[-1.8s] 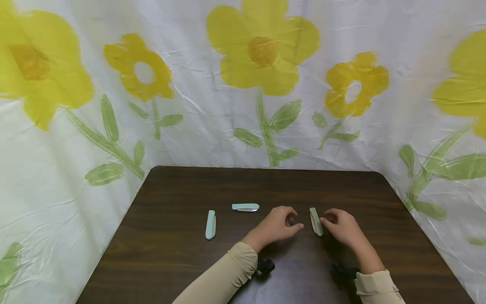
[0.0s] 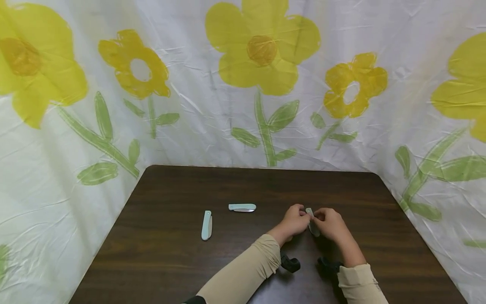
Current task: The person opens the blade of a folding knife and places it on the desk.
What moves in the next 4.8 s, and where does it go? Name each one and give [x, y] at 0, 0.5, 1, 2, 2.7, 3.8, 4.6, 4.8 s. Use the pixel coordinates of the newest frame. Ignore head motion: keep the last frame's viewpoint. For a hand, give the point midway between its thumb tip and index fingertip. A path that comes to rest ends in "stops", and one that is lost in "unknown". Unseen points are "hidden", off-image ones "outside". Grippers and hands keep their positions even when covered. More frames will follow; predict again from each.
gray-green folding knife: [312, 221] [312, 221] [310, 216] [295, 213] [292, 215] [294, 216] stops
left hand: [305, 211] [305, 212] [303, 212] [290, 213] [284, 215] [283, 217] [283, 222] [282, 222]
right hand: [310, 218] [309, 217] [308, 213] [294, 211] [291, 214] [292, 217] stops

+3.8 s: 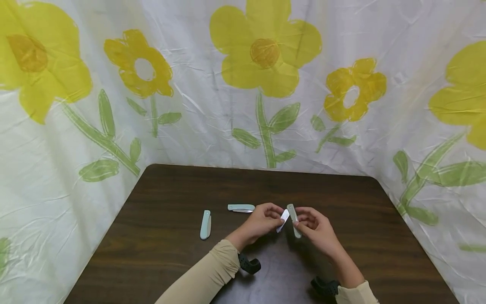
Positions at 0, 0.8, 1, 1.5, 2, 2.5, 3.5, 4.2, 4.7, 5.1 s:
gray-green folding knife: [292, 217] [297, 221] [297, 221] [295, 226] [292, 233] [286, 239] [281, 246] [282, 248] [280, 249] [278, 250]
left hand: [282, 218] [281, 223] [280, 223] [275, 225] [270, 231] [266, 237] [263, 243] [263, 244] [262, 247] [258, 247]
right hand: [291, 218] [292, 221] [292, 221] [290, 226] [289, 232] [286, 238] [282, 244] [281, 246] [280, 249] [278, 251]

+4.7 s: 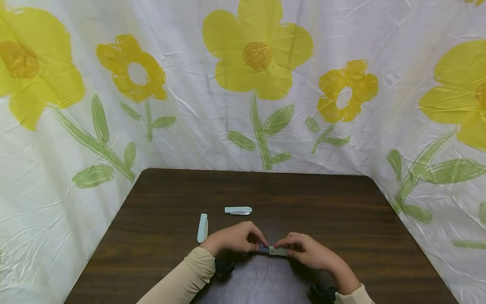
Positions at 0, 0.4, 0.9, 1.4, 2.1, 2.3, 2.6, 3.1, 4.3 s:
left hand: [259, 249] [255, 249] [253, 246] [244, 223] [237, 215] [235, 215] [235, 214] [233, 213] [238, 205]
right hand: [277, 251] [275, 252] [276, 252] [271, 245] [253, 218] [248, 212] [240, 209] [236, 210] [244, 207]

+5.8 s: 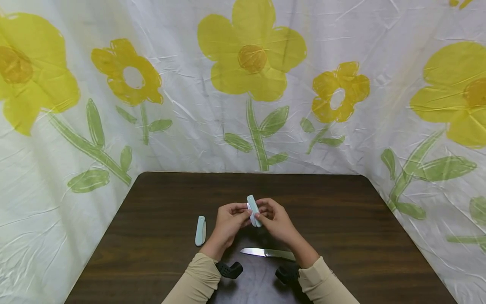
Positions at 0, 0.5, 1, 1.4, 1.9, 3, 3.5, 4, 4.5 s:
light blue folding knife: [254, 210] [257, 214] [260, 215] [262, 210] [263, 209] [262, 214] [264, 218] [265, 220] [266, 224]
left hand: [248, 210] [249, 214] [250, 215] [252, 212] [253, 210] [251, 218] [248, 222] [248, 223] [248, 227]
right hand: [252, 210] [255, 213] [259, 215] [262, 212] [263, 210] [260, 213] [263, 219] [265, 222] [267, 225]

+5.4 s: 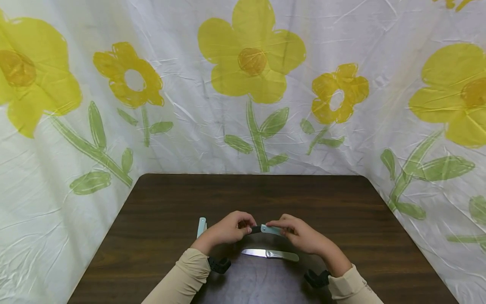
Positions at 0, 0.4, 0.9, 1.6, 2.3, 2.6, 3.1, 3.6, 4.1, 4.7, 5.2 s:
left hand: [250, 231] [249, 232] [251, 234] [252, 235] [252, 235] [243, 232] [211, 224] [197, 227] stops
right hand: [272, 229] [270, 232] [273, 234] [275, 235] [276, 236] [275, 236] [260, 233] [237, 229] [216, 232] [203, 227] [201, 228]

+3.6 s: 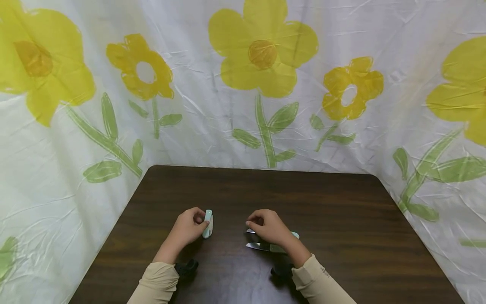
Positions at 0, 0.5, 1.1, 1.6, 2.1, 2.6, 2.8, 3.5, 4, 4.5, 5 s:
light blue folding knife: [208, 224] [208, 224] [208, 223] [209, 222] [210, 223] [210, 223] [211, 222] [215, 215] [219, 215] [223, 216] [231, 215]
left hand: [203, 219] [202, 220] [203, 222] [203, 223] [203, 222] [205, 219] [205, 219] [208, 213] [213, 213] [218, 214] [224, 213]
right hand: [243, 224] [222, 225] [209, 220] [207, 221] [208, 222] [210, 221] [210, 221] [213, 214] [215, 216] [220, 217] [227, 217]

